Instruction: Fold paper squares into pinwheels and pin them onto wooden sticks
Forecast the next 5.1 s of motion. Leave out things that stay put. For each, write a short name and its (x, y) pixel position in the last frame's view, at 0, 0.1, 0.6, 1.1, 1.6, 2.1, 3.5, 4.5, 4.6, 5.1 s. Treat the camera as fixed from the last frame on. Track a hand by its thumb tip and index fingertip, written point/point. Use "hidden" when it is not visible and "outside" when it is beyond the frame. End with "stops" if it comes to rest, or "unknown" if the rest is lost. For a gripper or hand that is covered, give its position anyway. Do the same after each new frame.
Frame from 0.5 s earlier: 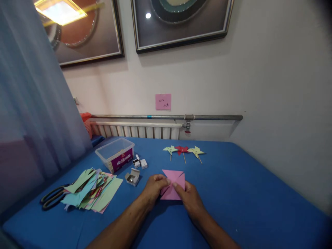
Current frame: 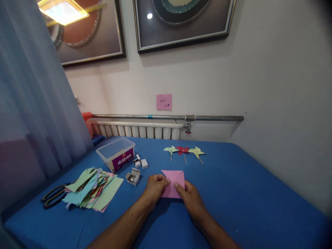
left hand: (172, 179)/(165, 184) (173, 179)/(165, 184) (174, 180)/(167, 183) (173, 181)/(165, 184) (173, 183)/(167, 186) (172, 185)/(168, 187) (175, 184)/(169, 187) (175, 180)/(168, 186) (176, 180)/(168, 186) (175, 186)/(168, 186)
right hand: (173, 181)/(170, 182) (173, 181)/(171, 182) (173, 181)/(170, 181) (177, 175)/(174, 179) (175, 178)/(176, 180) (172, 181)/(176, 180) (175, 183)/(175, 180) stops

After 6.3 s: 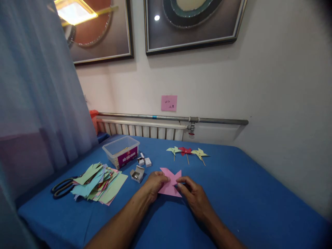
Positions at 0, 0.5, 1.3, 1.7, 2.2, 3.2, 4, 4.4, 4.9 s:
right hand: (177, 183)/(175, 183) (177, 178)/(180, 186) (177, 180)/(180, 184) (177, 180)/(180, 168) (176, 181)/(178, 173) (175, 187)/(176, 171) (176, 181)/(176, 188) (176, 181)/(175, 188) (177, 178)/(178, 179)

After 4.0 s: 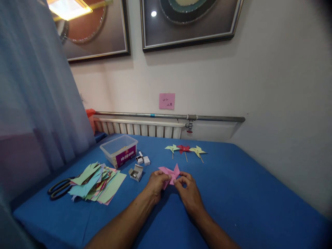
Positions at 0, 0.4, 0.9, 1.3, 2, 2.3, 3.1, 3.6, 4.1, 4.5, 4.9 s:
pink paper pinwheel: (171, 176) (171, 176) (171, 177) (174, 181) (175, 180) (178, 179) (181, 179) stops
left hand: (172, 177)/(167, 178) (172, 177)/(167, 179) (172, 177)/(166, 179) (177, 180)/(172, 182) (176, 180)/(171, 182) (162, 169)/(162, 171) (150, 179)/(152, 182) (150, 178)/(150, 181) (148, 176)/(149, 178) stops
right hand: (175, 179)/(175, 186) (174, 179)/(174, 186) (176, 176)/(177, 177) (173, 179)/(175, 180) (174, 178)/(175, 181) (178, 177)/(179, 181) stops

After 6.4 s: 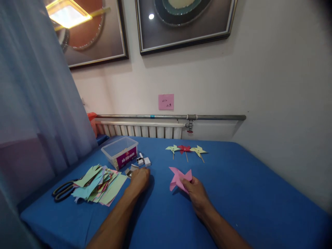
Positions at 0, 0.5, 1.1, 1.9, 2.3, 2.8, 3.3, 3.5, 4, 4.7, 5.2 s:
pink paper pinwheel: (180, 179) (178, 179) (176, 180) (175, 181) (175, 181) stops
left hand: (146, 174)/(147, 176) (170, 179)/(170, 182) (176, 180)/(172, 182) (173, 181)/(171, 183) (172, 180)/(171, 183) (171, 181)/(171, 183) (171, 181)/(171, 182) (171, 181)/(171, 183) (170, 182)/(171, 183) (173, 180)/(169, 181) (174, 182)/(174, 181)
right hand: (180, 176)/(179, 179) (178, 176)/(177, 179) (174, 176)/(175, 179) (173, 177)/(174, 180) (173, 178)/(174, 181) (173, 178)/(172, 178) (173, 179)/(174, 181) (173, 179)/(178, 184) (173, 180)/(177, 185) (172, 178)/(174, 181) (170, 179)/(175, 180)

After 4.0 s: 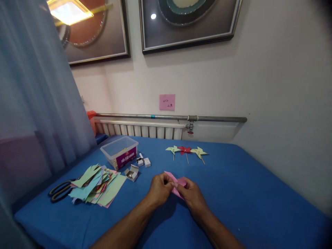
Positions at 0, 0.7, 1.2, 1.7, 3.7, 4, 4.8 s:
pink paper pinwheel: (175, 184) (174, 184) (174, 185) (175, 185) (177, 184) (178, 183) (183, 177)
right hand: (174, 182)/(178, 187) (173, 180)/(175, 183) (170, 181)/(175, 182) (173, 181)/(172, 180) (177, 181)/(176, 182) (177, 181)/(177, 180) (182, 176)/(182, 175)

